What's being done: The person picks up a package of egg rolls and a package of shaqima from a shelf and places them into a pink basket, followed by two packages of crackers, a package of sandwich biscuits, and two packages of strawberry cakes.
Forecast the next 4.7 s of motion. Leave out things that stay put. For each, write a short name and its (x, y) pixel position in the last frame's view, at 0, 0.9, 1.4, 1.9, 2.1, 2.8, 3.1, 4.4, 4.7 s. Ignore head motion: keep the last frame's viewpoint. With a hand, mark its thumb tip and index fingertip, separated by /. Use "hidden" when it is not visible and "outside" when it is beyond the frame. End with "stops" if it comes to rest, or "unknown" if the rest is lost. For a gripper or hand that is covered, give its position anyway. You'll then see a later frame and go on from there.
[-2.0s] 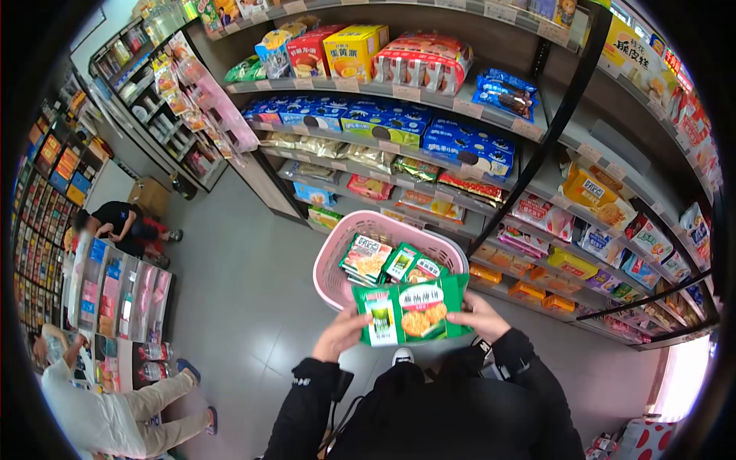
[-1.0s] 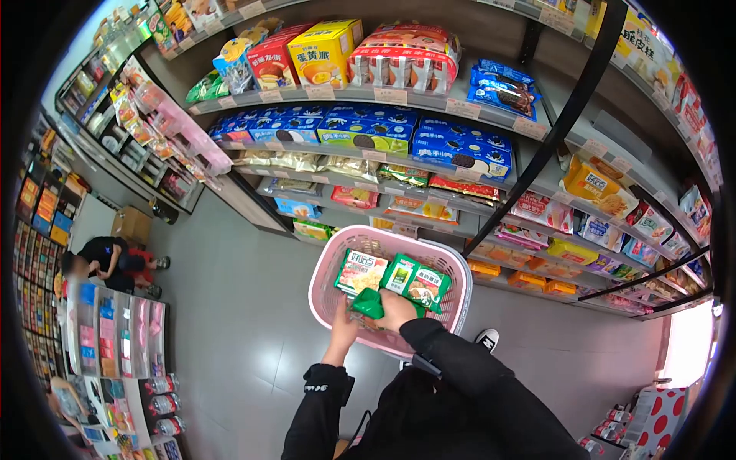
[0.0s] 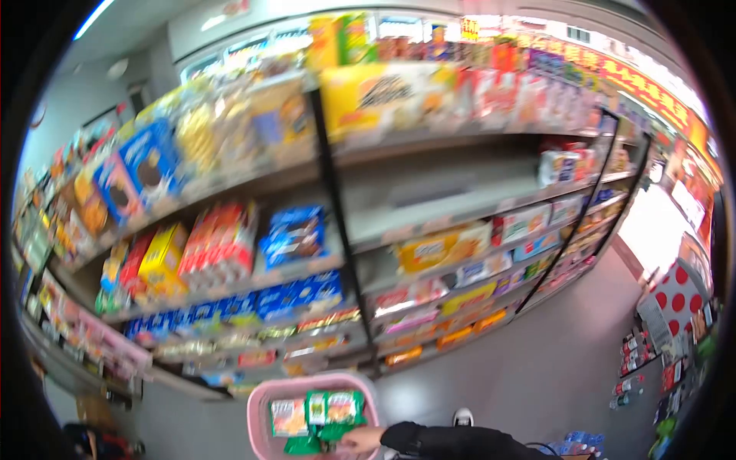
white and blue Fustua biscuit package: (560, 167) (560, 167) (560, 167) (559, 163) (565, 169) (517, 362) (481, 393) (296, 416) (289, 412)

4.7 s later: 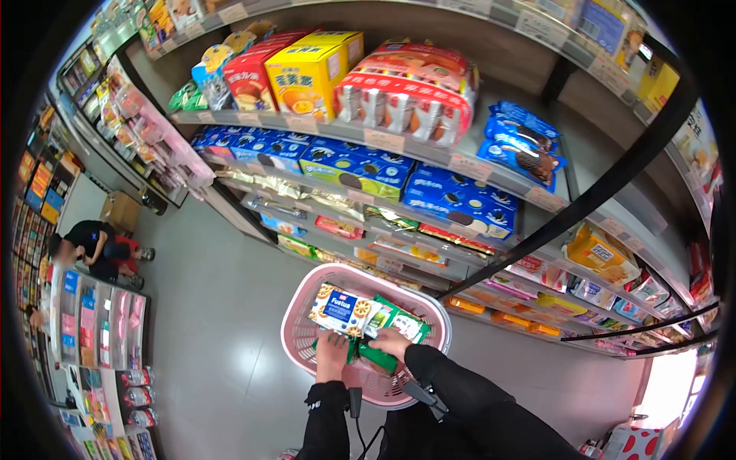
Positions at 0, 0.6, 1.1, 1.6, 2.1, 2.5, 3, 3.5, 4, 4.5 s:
red and white strawberry cake package: (702, 290) (702, 290) (702, 290) (702, 290) (702, 290) (702, 290) (702, 290) (705, 290) (703, 299) (667, 317)
left hand: (330, 331)/(334, 327) (476, 367)/(479, 356) (613, 403)/(613, 397) (634, 365)/(634, 363) (675, 327)/(673, 324) (698, 304)/(700, 286) (703, 292)/(702, 277) (704, 294)/(703, 279) (702, 303)/(700, 286) (661, 325)/(656, 308)
right hand: (368, 345)/(375, 333) (511, 392)/(506, 379) (612, 427)/(611, 416) (638, 403)/(639, 393) (665, 361)/(664, 354) (699, 320)/(704, 311) (699, 304)/(709, 299) unknown

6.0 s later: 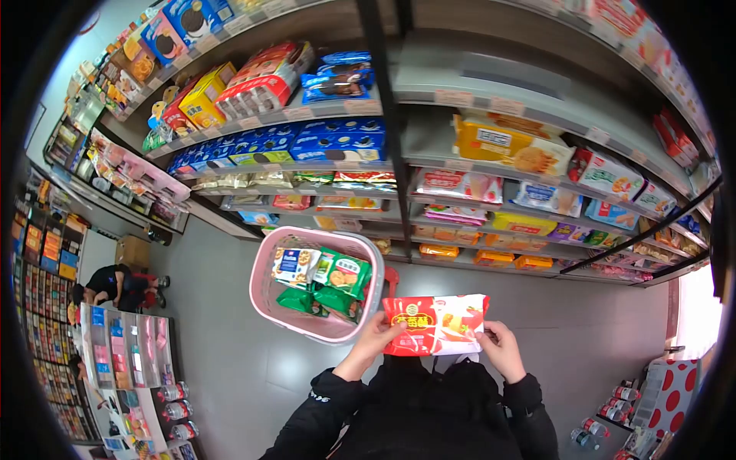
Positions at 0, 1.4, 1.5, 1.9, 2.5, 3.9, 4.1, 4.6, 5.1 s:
red and white strawberry cake package: (435, 325) (328, 279) (328, 278) (320, 263) (317, 260) hidden hidden hidden hidden
red and white strawberry cake package: (675, 133) (675, 133) (675, 133) (675, 133) (675, 133) (677, 142) (673, 142) (673, 139) (659, 130)
left hand: (402, 324)/(400, 316) (314, 294)/(309, 285) (308, 298)/(304, 291) (315, 286)/(320, 285) (318, 294)/(322, 294) (646, 172)/(644, 166) (672, 163)/(671, 161) (678, 134)/(672, 140) (672, 126)/(671, 132)
right hand: (478, 335)/(479, 327) (361, 300)/(368, 302) (360, 299)/(367, 302) (355, 289)/(357, 290) (354, 289)/(355, 285) (685, 151)/(691, 144) (682, 139)/(687, 139) (688, 141)/(688, 141) (689, 160)/(690, 149)

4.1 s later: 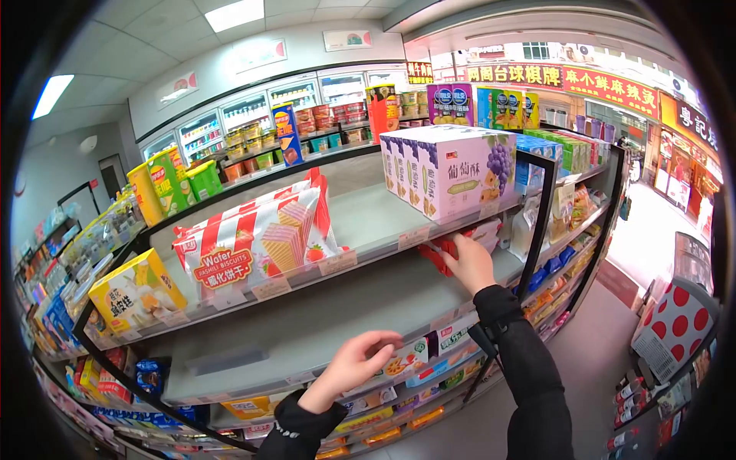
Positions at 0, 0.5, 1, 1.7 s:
red and white strawberry cake package: (463, 242) (460, 241) (423, 265) (307, 450)
left hand: (391, 348)/(398, 338) (423, 268)/(428, 274) (402, 275)/(412, 277) outside/(284, 449)
right hand: (446, 254)/(455, 244) (450, 252)/(452, 250) (426, 310)/(427, 290) (364, 437)/(350, 434)

